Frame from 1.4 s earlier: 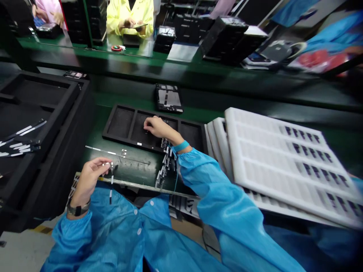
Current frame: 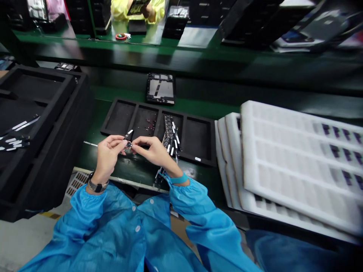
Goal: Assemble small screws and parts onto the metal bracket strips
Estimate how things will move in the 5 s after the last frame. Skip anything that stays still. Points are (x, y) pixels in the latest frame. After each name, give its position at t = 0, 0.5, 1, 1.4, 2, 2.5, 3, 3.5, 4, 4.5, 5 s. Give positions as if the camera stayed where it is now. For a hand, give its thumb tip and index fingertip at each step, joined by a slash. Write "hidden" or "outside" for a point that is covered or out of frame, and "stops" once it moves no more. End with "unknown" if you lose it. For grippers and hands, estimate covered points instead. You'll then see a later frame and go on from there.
small circuit board with flex strip and wire: (128, 144) (130, 144) (131, 146) (137, 139) (147, 80) (149, 77) stops
small circuit board with flex strip and wire: (122, 149) (122, 149) (122, 149) (122, 149) (122, 149) (122, 149) (122, 149) (123, 145) (122, 147) (124, 150) (114, 141)
small black plastic module: hidden hidden hidden hidden hidden hidden hidden outside outside (197, 124) (165, 132)
left hand: (129, 140)/(124, 138) (131, 140)/(124, 138) (134, 143)/(126, 141) (134, 135)/(129, 133) (144, 94)/(143, 93) (127, 128)/(127, 129) (120, 143)/(120, 139) (120, 146)/(118, 143) (119, 147)/(117, 144) (122, 150)/(122, 152) (115, 143)/(112, 138)
right hand: (130, 146)/(130, 150) (130, 147)/(132, 150) (131, 149)/(133, 151) (135, 144)/(135, 143) (227, 187)/(215, 187) (247, 183)/(235, 175) outside outside/(348, 159) outside (202, 120)/(192, 125) (157, 132)/(156, 133)

